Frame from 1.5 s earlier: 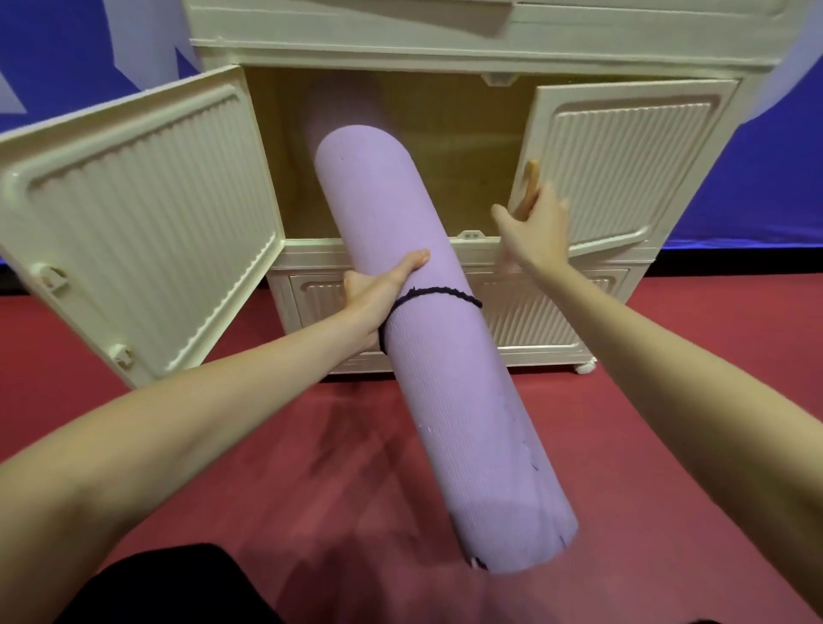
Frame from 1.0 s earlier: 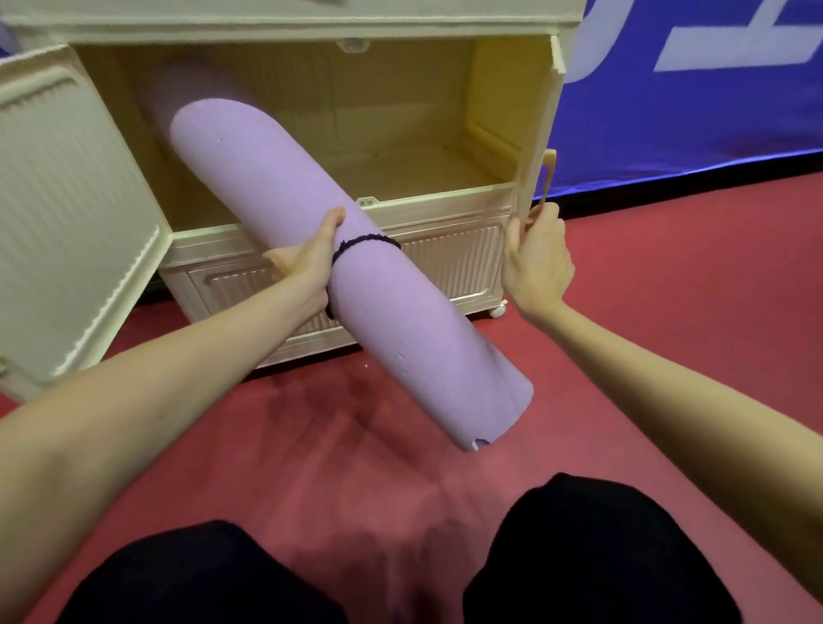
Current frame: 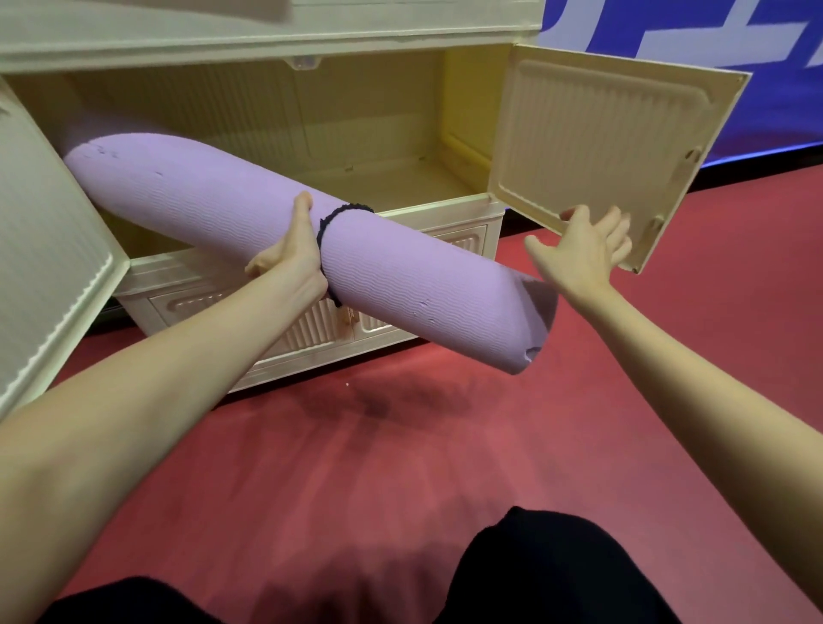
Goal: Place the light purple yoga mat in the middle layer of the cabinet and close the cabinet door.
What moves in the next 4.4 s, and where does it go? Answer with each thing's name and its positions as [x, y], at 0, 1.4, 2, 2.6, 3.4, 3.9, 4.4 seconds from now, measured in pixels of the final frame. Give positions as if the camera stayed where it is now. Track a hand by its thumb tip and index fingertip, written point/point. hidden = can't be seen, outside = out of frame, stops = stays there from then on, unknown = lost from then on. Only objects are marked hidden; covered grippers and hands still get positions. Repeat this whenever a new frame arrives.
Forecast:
light purple rolled yoga mat: [332, 247] [352, 192] [342, 162] [325, 157] [323, 180] [321, 181] [306, 186]
left hand: [312, 183]/[281, 249] [338, 243]/[326, 150] [329, 210]/[310, 118] [320, 197]/[298, 116] [336, 209]/[305, 165] [306, 178]/[287, 150] [302, 224]/[293, 191]
right hand: [529, 239]/[565, 227] [480, 253]/[457, 148] [462, 201]/[436, 110] [429, 180]/[405, 103] [426, 198]/[403, 129] [420, 181]/[419, 143] [433, 248]/[416, 229]

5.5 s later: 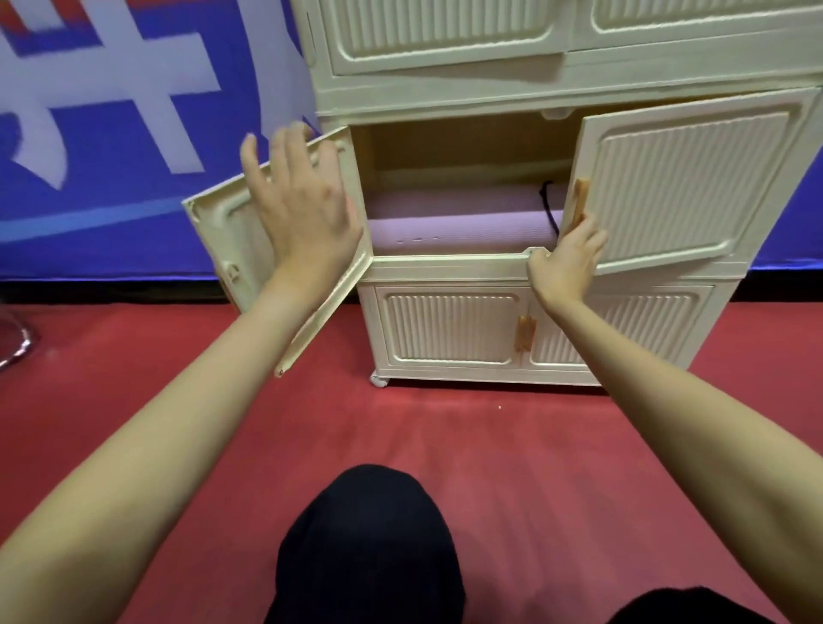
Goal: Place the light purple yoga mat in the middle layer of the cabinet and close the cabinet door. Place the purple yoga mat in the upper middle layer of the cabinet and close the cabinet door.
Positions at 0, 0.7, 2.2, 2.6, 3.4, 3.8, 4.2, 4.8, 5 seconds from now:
cream ribbed cabinet door, left-hinged: [264, 244] [394, 257] [439, 189] [439, 186] hidden hidden [470, 198] stops
cream ribbed cabinet door, right-hinged: [682, 183] [683, 184] [674, 175] [673, 173] [641, 215] [627, 233] stops
left hand: [327, 191]/[322, 158] [410, 173]/[425, 172] [536, 196]/[533, 207] [535, 195]/[528, 206] [630, 426]/[630, 412] [777, 564]/[768, 535] unknown
right hand: [549, 253]/[585, 220] [573, 232]/[581, 222] [553, 210]/[557, 203] [552, 208]/[556, 203] [693, 469]/[712, 449] outside unknown

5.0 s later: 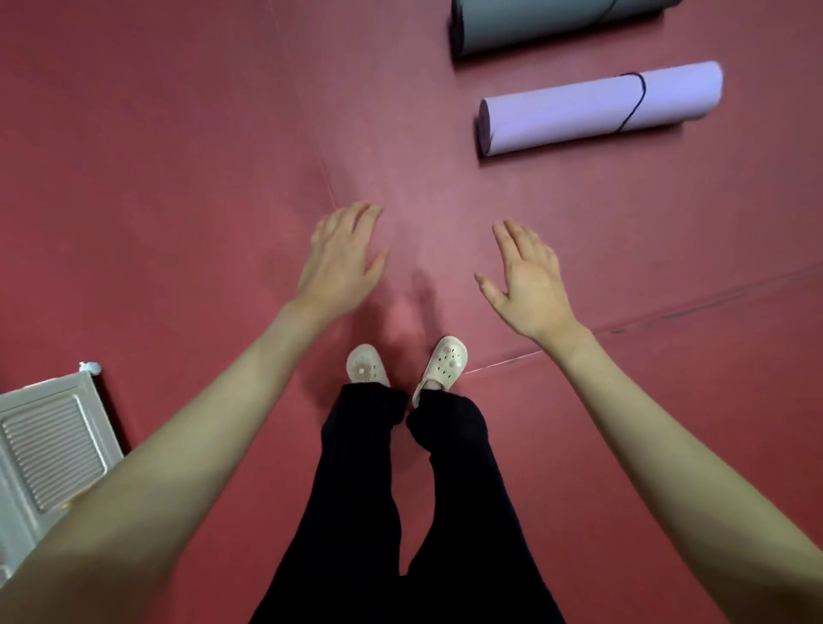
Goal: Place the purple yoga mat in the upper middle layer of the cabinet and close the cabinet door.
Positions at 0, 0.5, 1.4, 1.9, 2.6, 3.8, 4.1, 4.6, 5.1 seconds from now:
purple rolled yoga mat: [602, 108] [602, 108] [596, 100] [570, 98] outside outside outside outside outside
left hand: [383, 251]/[374, 211] [433, 89]/[427, 61] [500, 141]/[483, 97] [486, 128]/[439, 100] outside outside outside outside outside
right hand: [480, 274]/[501, 227] [510, 116]/[528, 69] [517, 146]/[513, 91] [505, 131]/[505, 74] [406, 16]/outside outside outside outside outside

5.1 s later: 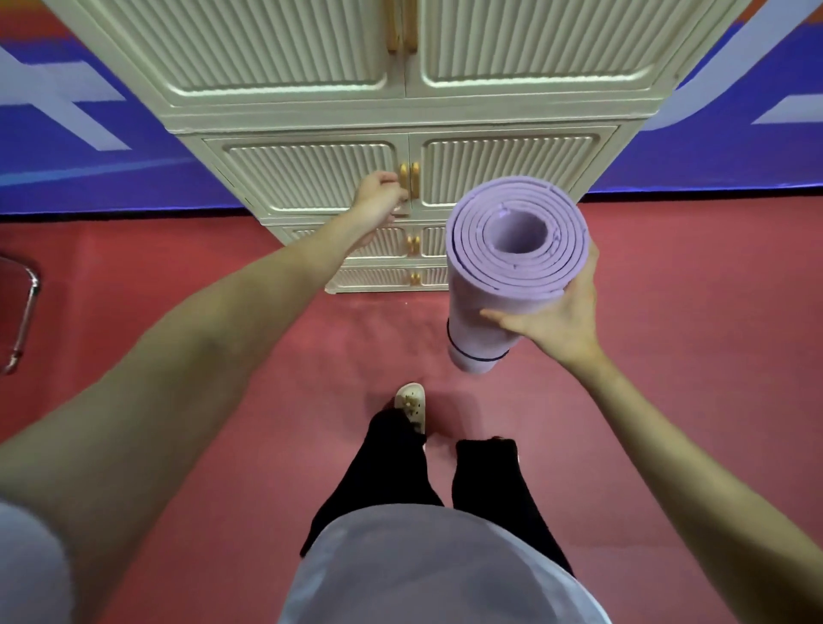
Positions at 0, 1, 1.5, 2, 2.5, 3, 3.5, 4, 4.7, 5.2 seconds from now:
purple rolled yoga mat: [502, 286] [469, 317] [443, 331] [478, 324] [532, 324] [585, 386] [652, 446] [552, 408] [385, 304] [400, 275]
cream ribbed cabinet door, left-hinged: [309, 175] [263, 227] [226, 247] [206, 250] stops
cream ribbed cabinet door, right-hinged: [504, 161] [504, 161] [504, 161] [504, 161] [504, 170] [545, 217] [598, 236] [589, 239] stops
left hand: [405, 198]/[400, 183] [313, 318]/[299, 319] [219, 341]/[201, 352] [382, 204]/[376, 197] [422, 172]/[413, 176] [497, 299]/[485, 304] [573, 342]/[577, 337] [448, 390]/[452, 383] [369, 391]/[325, 317] [381, 336]/[359, 286]
right hand: [481, 310]/[554, 222] [451, 341]/[513, 256] [427, 358]/[478, 273] [460, 349]/[528, 273] [507, 354]/[586, 291] [554, 410]/[648, 352] [612, 466]/[728, 424] [529, 428]/[611, 352] [431, 238]/[450, 224] [471, 174]/[480, 190]

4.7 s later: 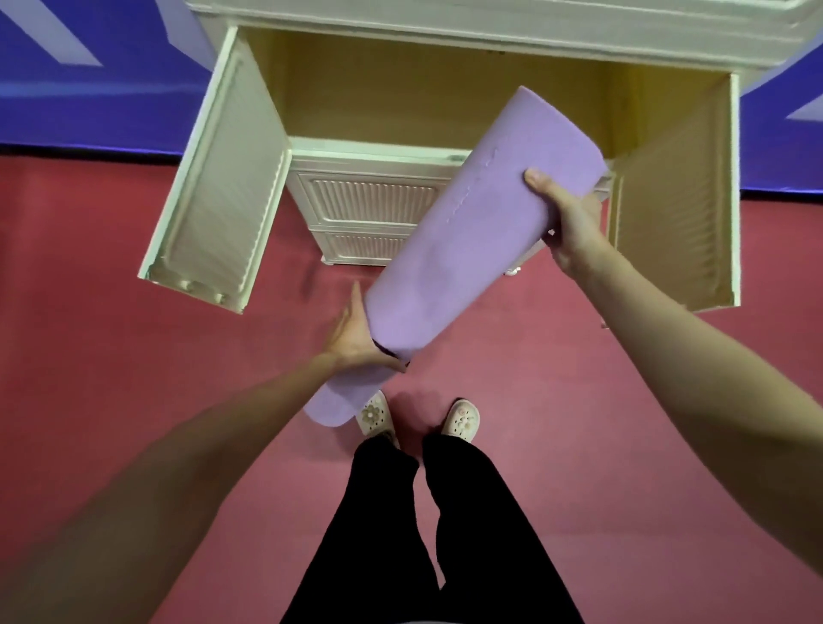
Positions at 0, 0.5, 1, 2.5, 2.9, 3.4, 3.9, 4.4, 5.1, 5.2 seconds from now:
purple rolled yoga mat: [444, 264] [457, 230] [453, 165] [472, 130] [476, 121] [471, 128] [473, 125] [472, 97] [475, 110] [474, 107]
left hand: [416, 366]/[358, 278] [429, 303]/[403, 243] [446, 217]/[415, 138] [376, 202]/[371, 116] [359, 178]/[370, 99] [360, 181]/[371, 102] [369, 186]/[371, 110] [365, 145]/[369, 82] [349, 132]/[361, 85] [351, 133]/[368, 68]
right hand: [521, 182]/[536, 170] [567, 112]/[557, 139] [586, 115]/[593, 128] [524, 178]/[526, 96] [510, 169]/[527, 95] [517, 171]/[525, 93] [518, 161]/[524, 86] [502, 141]/[521, 55] [496, 159]/[508, 84] [496, 156]/[506, 76]

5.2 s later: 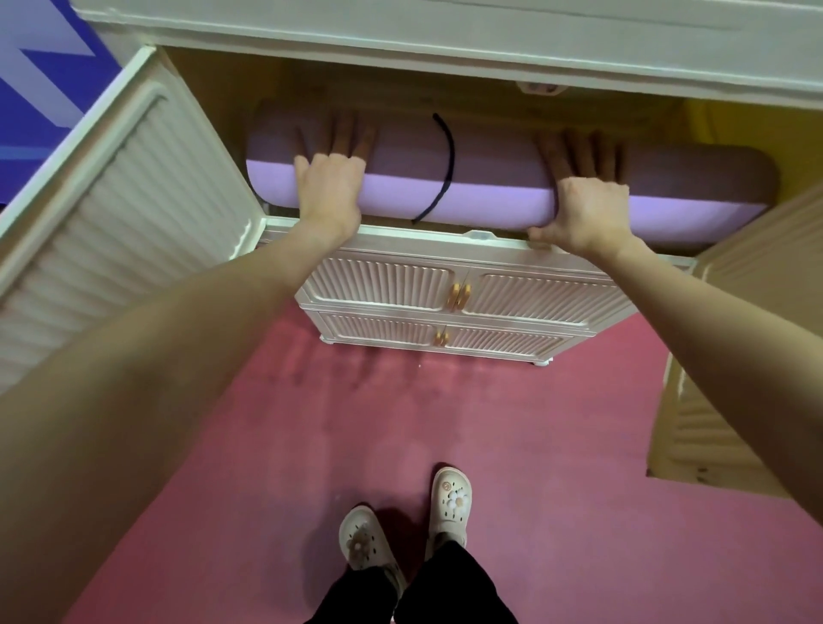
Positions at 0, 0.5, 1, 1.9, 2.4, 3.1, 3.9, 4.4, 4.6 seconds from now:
purple rolled yoga mat: [502, 174] [492, 155] [493, 170] [493, 170] [493, 170] [493, 170] hidden hidden hidden
cream ribbed cabinet door, left-hinged: [116, 225] [116, 225] [116, 225] [27, 247] [215, 207] [353, 136] [331, 123] stops
cream ribbed cabinet door, right-hinged: [752, 360] [752, 360] [752, 360] [752, 360] outside [802, 274] [709, 164] [713, 143] [713, 143]
left hand: [339, 202]/[365, 125] [335, 187]/[362, 103] [336, 241]/[334, 166] outside [361, 351]/[329, 339] [507, 191]/[498, 216] [373, 214]/[381, 205] [415, 242]/[418, 223] [506, 310]/[504, 278]
right hand: [531, 236]/[544, 138] [526, 214]/[539, 122] [513, 271]/[547, 189] [623, 464]/[616, 372] outside [664, 422]/[647, 424] [520, 207]/[516, 223] [532, 271]/[573, 249] [596, 453]/[669, 401]

